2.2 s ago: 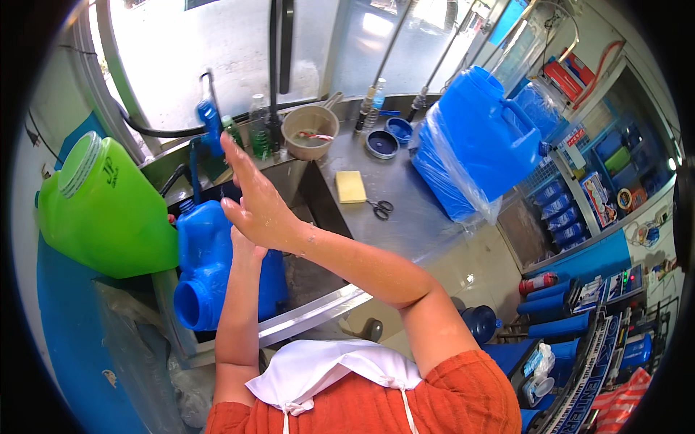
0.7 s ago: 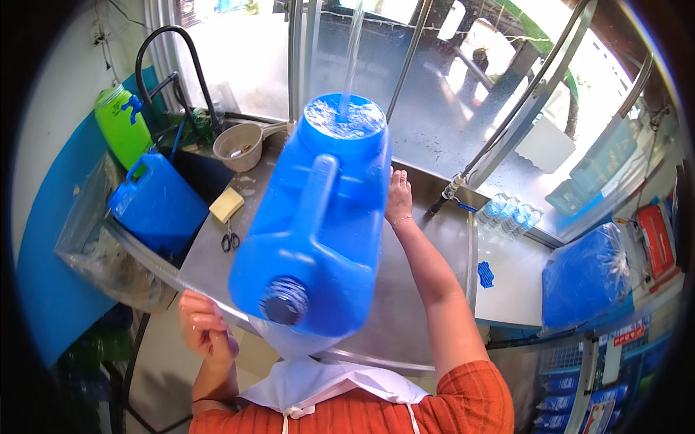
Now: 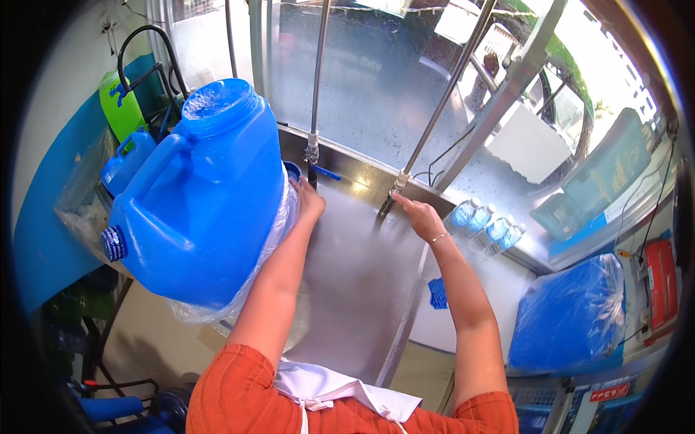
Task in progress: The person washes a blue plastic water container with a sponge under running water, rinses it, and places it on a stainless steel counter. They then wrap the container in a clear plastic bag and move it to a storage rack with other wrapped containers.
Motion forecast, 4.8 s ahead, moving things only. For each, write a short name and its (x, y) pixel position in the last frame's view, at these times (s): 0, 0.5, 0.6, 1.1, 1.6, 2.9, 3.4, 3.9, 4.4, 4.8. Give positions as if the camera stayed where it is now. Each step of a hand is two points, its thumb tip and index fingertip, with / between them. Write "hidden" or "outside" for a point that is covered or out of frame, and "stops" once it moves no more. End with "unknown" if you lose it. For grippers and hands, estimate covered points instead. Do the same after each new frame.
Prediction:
blue plastic water container: (201, 201) (201, 201) (201, 201) (201, 201) (204, 208) (231, 272) (212, 285) (207, 292) (228, 280) (261, 264)
round blue lid: (291, 173) (355, 259) (358, 267) (359, 273) (358, 272) hidden (494, 283) (335, 269) (357, 257) (325, 258)
clear plastic bag: (244, 277) (244, 277) (244, 277) (244, 277) (244, 277) (278, 321) (263, 337) (256, 333) (246, 324) (248, 319)
left hand: (316, 197)/(301, 179) (354, 285)/(355, 281) (352, 293)/(354, 292) (349, 296)/(355, 294) (180, 124)/(171, 123) (208, 223)/(222, 189) (221, 241)/(233, 213) (220, 240)/(239, 211) (124, 190)/(147, 158) (183, 197)/(201, 180)
right hand: (409, 212)/(395, 194) (408, 202)/(393, 194) (410, 201)/(393, 191) (412, 204)/(399, 190) (412, 204)/(399, 190) (403, 264)/(411, 252) (484, 295)/(455, 293) (249, 269)/(304, 182) (257, 246)/(379, 210) (269, 329)/(330, 216)

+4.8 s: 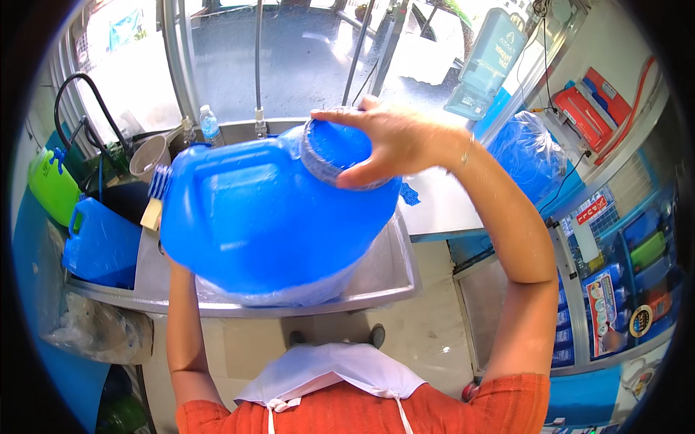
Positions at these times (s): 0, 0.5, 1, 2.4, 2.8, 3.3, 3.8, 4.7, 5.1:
blue plastic water container: (277, 212) (328, 215) (443, 177) (467, 170) stops
round blue lid: (342, 150) (403, 132) (494, 131) (491, 108) stops
clear plastic bag: (277, 291) (355, 284) (434, 237) (461, 166) (461, 166) (461, 166) (461, 166) (473, 141) (508, 140)
left hand: (169, 208)/(176, 190) (239, 257)/(226, 230) (413, 172)/(384, 141) (566, 136)/(563, 125) (520, 326)/(523, 323) (542, 314)/(541, 308) (523, 98)/(520, 102) (454, 43)/(449, 32) (513, 53)/(502, 27)
right hand: (346, 189)/(338, 117) (413, 158)/(387, 112) (493, 141)/(487, 114) (549, 260)/(554, 248) outside outside (543, 257)/(544, 241) (526, 137)/(524, 124) (559, 66)/(557, 55)

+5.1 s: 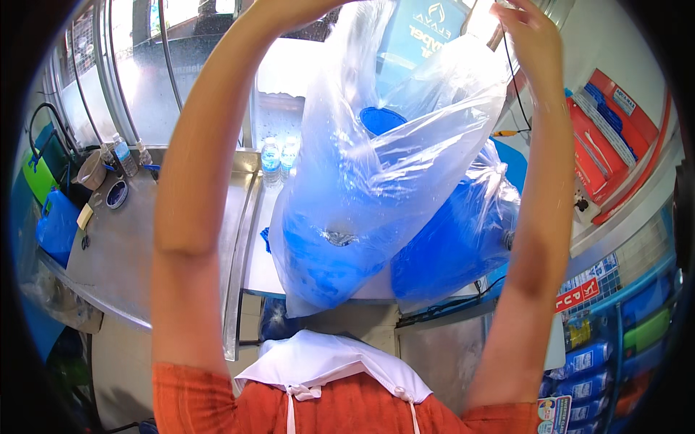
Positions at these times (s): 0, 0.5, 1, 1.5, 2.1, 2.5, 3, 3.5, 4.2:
clear plastic bag: (358, 179) (355, 194) (350, 185) (346, 199) (349, 204) (348, 200) (346, 210) (345, 210) (349, 204)
left hand: (356, 9)/outside (387, 107)/(384, 106) (376, 37)/(380, 44) (406, 90)/(391, 99) (397, 113)/(425, 69) (341, 111)/(348, 109) (419, 116)/(414, 116) (412, 114)/(410, 119) (382, 124)/(389, 121)
right hand: (494, 21)/(497, 9) (438, 84)/(431, 74) (466, 104)/(454, 89) (416, 84)/(405, 72) (400, 97)/(386, 112) (433, 119)/(422, 111) (438, 112)/(434, 83) (433, 113)/(433, 93) (400, 121)/(392, 114)

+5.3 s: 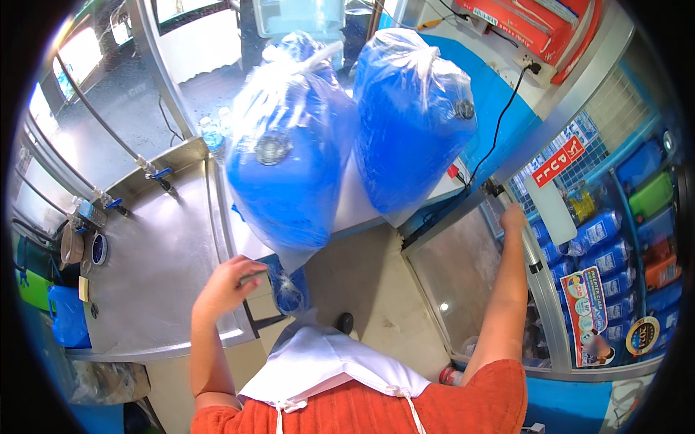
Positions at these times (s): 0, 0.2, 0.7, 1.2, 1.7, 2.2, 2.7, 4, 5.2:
bag-wrapped blue water container: (410, 122) (410, 122) (410, 122) (410, 122) (410, 122) (410, 122) (400, 121) (521, 204) (588, 280)
metal-framed glass door: (559, 277) (557, 286) (494, 389) outside stops
left hand: (257, 283)/(262, 270) (255, 298)/(260, 286) (253, 327)/(264, 321) (306, 369)/(321, 366) (353, 307)/(361, 298) (345, 196)/(346, 198) (344, 197)/(354, 200) (423, 203)/(432, 211) (538, 257)/(535, 265)
right hand: (507, 211)/(511, 208) (498, 221)/(501, 218) (346, 379)/(357, 367) (288, 369)/(300, 360) (407, 343)/(417, 327) (485, 178)/(487, 168) (439, 50)/(432, 54) (538, 250)/(541, 232) (588, 294)/(587, 295)

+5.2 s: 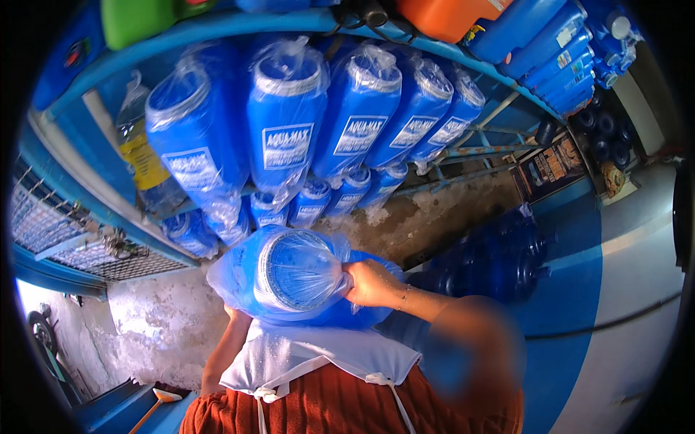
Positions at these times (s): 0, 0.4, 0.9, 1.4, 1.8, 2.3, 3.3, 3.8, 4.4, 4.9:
bag-wrapped blue water container: (299, 277) (347, 218) (392, 212) (428, 204) (429, 196) (409, 185) (417, 179) (417, 179) (417, 179) hidden
left hand: (226, 283)/(240, 281) (268, 266)/(277, 263) (320, 270)/(326, 266) (377, 267)/(381, 267) (405, 278)/(398, 276) (438, 261)/(431, 260) (421, 262)/(420, 259) (409, 262)/(406, 262) (353, 307)/(347, 308) (336, 385)/(335, 382)
right hand: (337, 289)/(337, 277) (384, 217)/(378, 212) (425, 197)/(418, 194) (456, 186)/(448, 185) (437, 194)/(432, 195) (412, 172)/(410, 172) (429, 192)/(423, 196) (410, 209)/(401, 213) (322, 246)/(313, 250) (275, 387)/(272, 393)

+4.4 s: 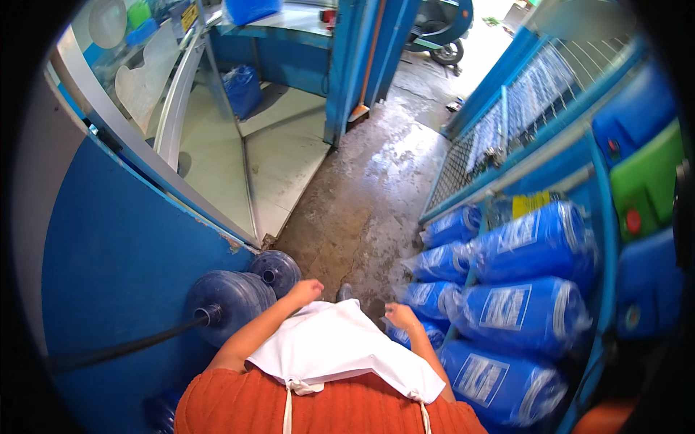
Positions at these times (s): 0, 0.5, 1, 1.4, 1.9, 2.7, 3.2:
blue plastic water container: (252, 11) (252, 11) (252, 11) (252, 11) (252, 11) (281, 3) outside
clear plastic bag: (252, 11) (252, 11) (252, 11) (252, 11) (252, 11) (283, 3) outside
metal-framed glass door: (179, 109) (179, 109) (179, 109) (183, 67) (138, 77) (168, 14) (168, 14)
left hand: (317, 292)/(319, 289) (274, 216)/(274, 219) (219, 25)/(222, 19) (207, 5)/(208, 3) (155, 36)/(155, 32) (252, 33)/(257, 37) (267, 35)/(274, 43)
right hand: (384, 315)/(385, 306) (328, 177)/(324, 170) (299, 52)/(295, 47) outside outside outside outside

